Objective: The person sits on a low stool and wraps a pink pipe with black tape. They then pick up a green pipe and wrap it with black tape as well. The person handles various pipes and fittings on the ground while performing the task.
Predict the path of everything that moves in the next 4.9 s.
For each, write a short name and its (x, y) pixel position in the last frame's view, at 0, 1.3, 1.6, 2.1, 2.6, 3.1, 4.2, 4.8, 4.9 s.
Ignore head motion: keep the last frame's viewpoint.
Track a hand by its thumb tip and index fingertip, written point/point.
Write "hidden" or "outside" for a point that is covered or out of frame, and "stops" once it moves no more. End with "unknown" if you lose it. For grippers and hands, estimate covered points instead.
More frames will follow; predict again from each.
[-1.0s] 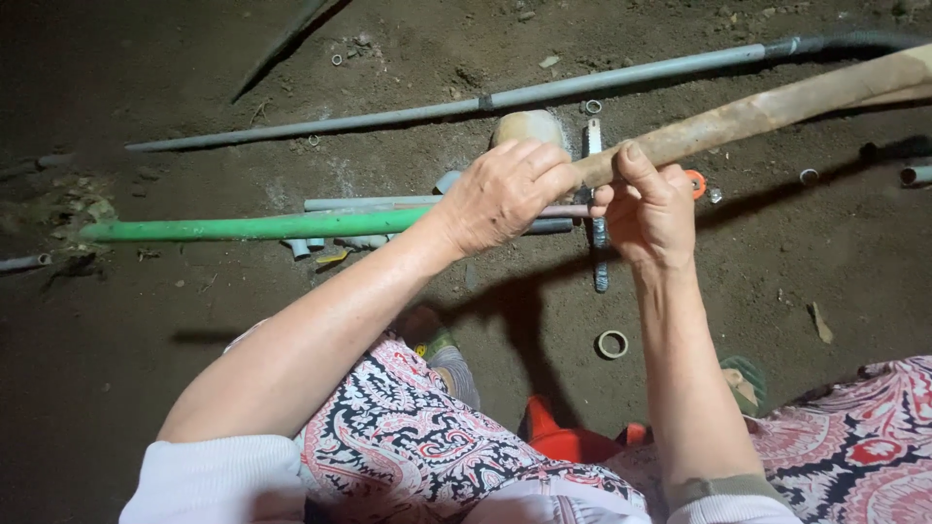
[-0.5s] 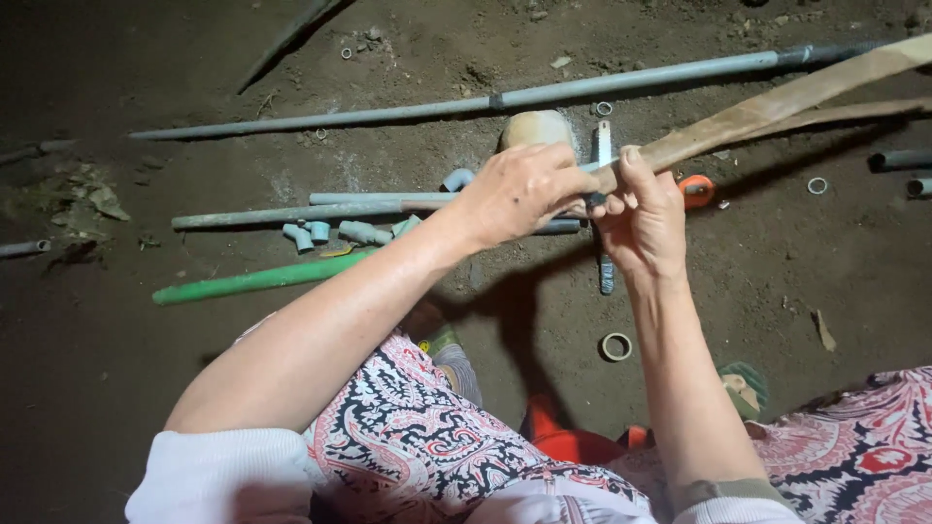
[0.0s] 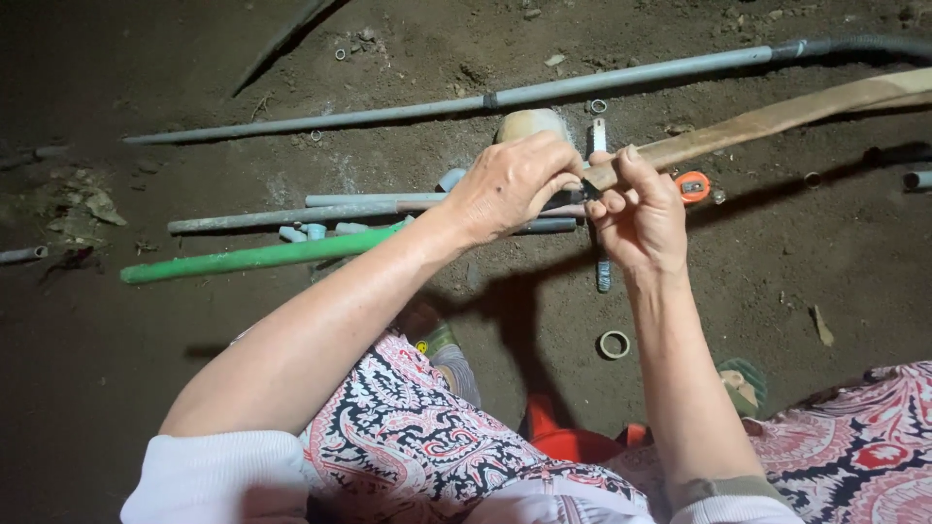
green and tan hose with black-taped joint: (582, 179) (561, 163) (557, 160) (554, 144) (551, 147) (556, 142) (579, 141) (577, 147) (583, 149)
left hand: (577, 178)/(578, 177) (543, 152)/(536, 158) (547, 160)/(533, 178) (564, 163)/(552, 170) (558, 166)/(549, 170) (552, 161)/(550, 167) (575, 154)/(564, 172) (573, 168)/(568, 179) (573, 169)/(566, 182)
right hand: (626, 154)/(618, 161) (623, 170)/(626, 144) (645, 148)/(633, 147) (633, 151)/(633, 147) (628, 157)/(627, 150) (637, 150)/(630, 144) (667, 141)/(651, 136) (669, 134)/(648, 139) (677, 135)/(654, 142)

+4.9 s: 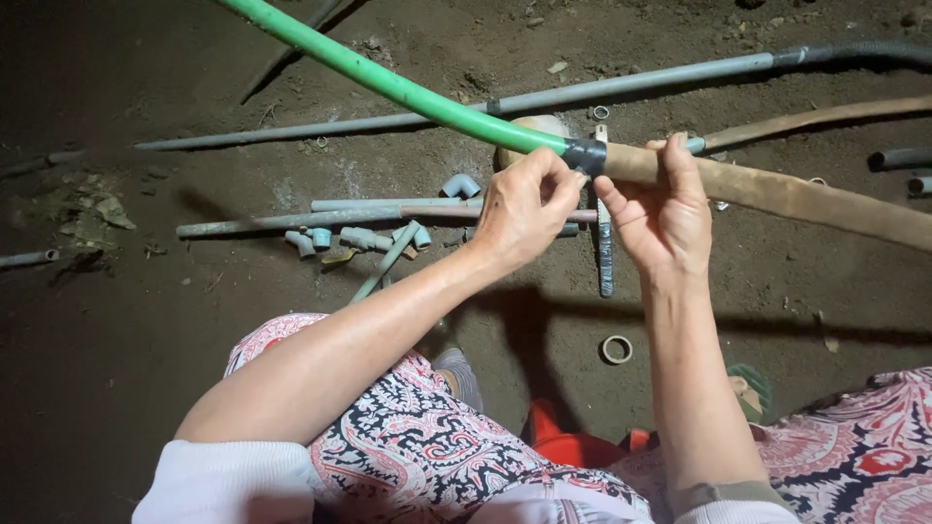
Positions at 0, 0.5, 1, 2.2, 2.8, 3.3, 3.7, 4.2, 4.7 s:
green and tan hose with black-taped joint: (584, 156) (588, 151) (629, 146) (621, 151) (584, 141) (637, 148) (666, 32) outside outside
left hand: (573, 176)/(567, 189) (581, 181)/(564, 192) (574, 191)/(566, 207) (488, 165)/(495, 168) (533, 192)/(523, 199) (537, 211)/(523, 219) (496, 91)/(483, 61) (694, 22)/outside (693, 15)/outside
right hand: (677, 142)/(654, 149) (657, 152)/(653, 151) (725, 134)/(687, 150) (701, 140)/(693, 117) (664, 152)/(670, 126) (728, 129)/(706, 148) outside/(732, 29) outside outside

